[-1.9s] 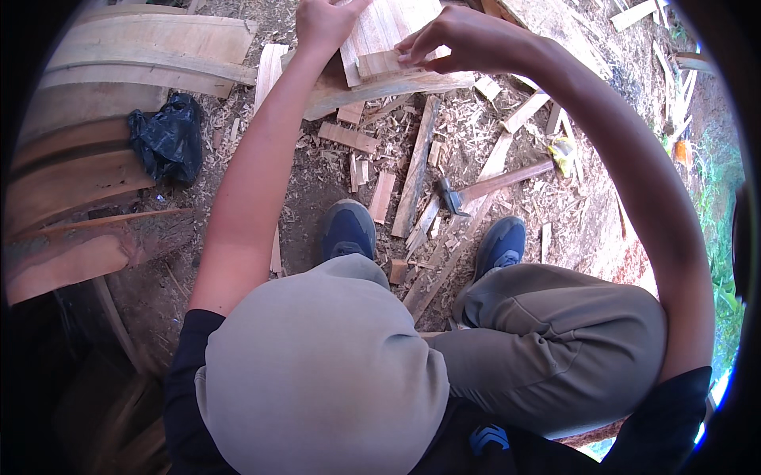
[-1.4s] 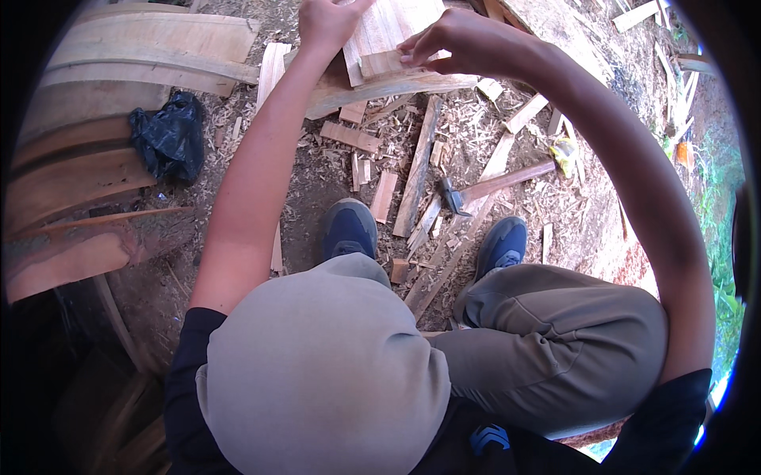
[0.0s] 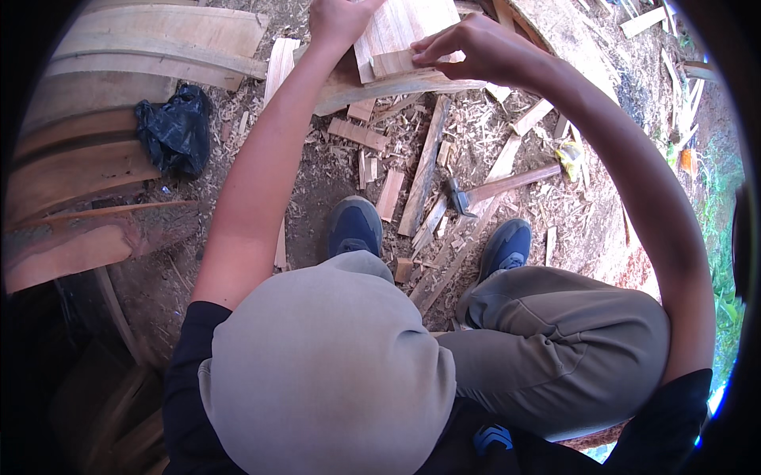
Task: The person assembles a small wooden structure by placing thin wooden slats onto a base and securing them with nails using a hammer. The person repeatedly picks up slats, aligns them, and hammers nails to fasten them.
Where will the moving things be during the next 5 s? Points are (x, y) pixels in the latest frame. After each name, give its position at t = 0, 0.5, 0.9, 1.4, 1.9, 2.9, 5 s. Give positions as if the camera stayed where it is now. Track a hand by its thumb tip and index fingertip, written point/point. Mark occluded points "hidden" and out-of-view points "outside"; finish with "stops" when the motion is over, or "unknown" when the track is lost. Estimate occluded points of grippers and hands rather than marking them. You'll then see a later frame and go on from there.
short thin wooden slat: (405, 61) (407, 61) (402, 64) (400, 63) (402, 62) hidden (453, 60)
left hand: outside outside outside outside outside (410, 53)/(403, 2) outside
right hand: (441, 62)/(414, 60) (442, 64)/(416, 60) (427, 65)/(429, 67) (417, 63)/(436, 73) (415, 63)/(421, 61) (437, 53)/(432, 49) (449, 12)/(439, 17)

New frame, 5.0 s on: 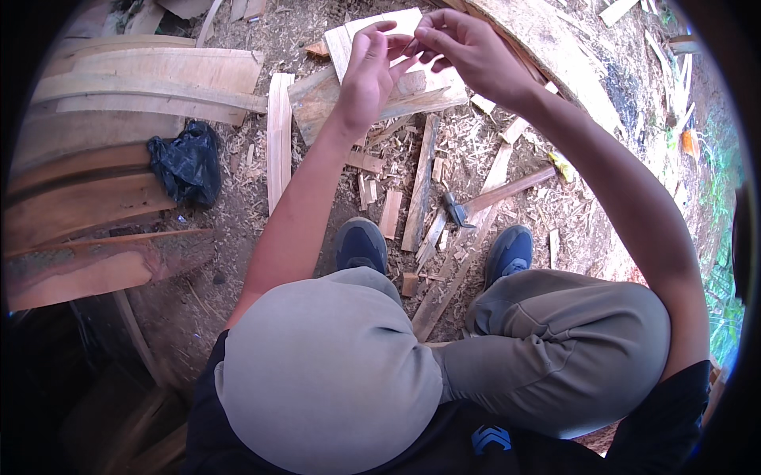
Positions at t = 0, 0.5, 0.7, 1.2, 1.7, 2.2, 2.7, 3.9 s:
small metal nail: (414, 38) (403, 50) (399, 53) (395, 66) (391, 68) (391, 67) (398, 72) (364, 41)
left hand: (375, 32)/(398, 25) (341, 30)/(378, 17) (343, 32)/(376, 19) (373, 78)/(373, 74) (389, 84)/(387, 66) (387, 77)/(385, 69) (398, 79)/(392, 70) (374, 49)/(368, 39)
right hand: (415, 37)/(409, 43) (404, 57)/(399, 64) (401, 59)/(397, 66) (398, 60)/(398, 68) (395, 63)/(396, 68) (397, 61)/(396, 65) (451, 151)/(446, 154) (416, 85)/(413, 73)

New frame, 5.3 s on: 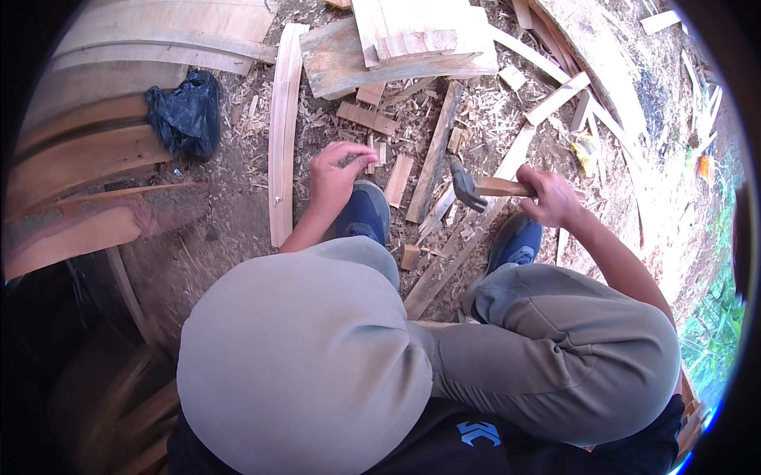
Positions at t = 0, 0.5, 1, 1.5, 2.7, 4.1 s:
claw hammer with wooden handle: (499, 188) (462, 144) (423, 131) (424, 132) (425, 133) (325, 39)
small metal nail: (373, 158) (382, 127) (377, 123) (377, 122) (373, 126) (328, 47)
left hand: (371, 156)/(369, 153) (379, 127)/(376, 122) (385, 124)/(374, 123) (381, 124)/(374, 122) (378, 125)/(375, 121) (331, 49)/(327, 50)
right hand: (528, 199)/(526, 184) (479, 168)/(488, 164) (442, 150)/(455, 146) (442, 153)/(456, 153) (448, 155)/(456, 148) (388, 69)/(412, 63)

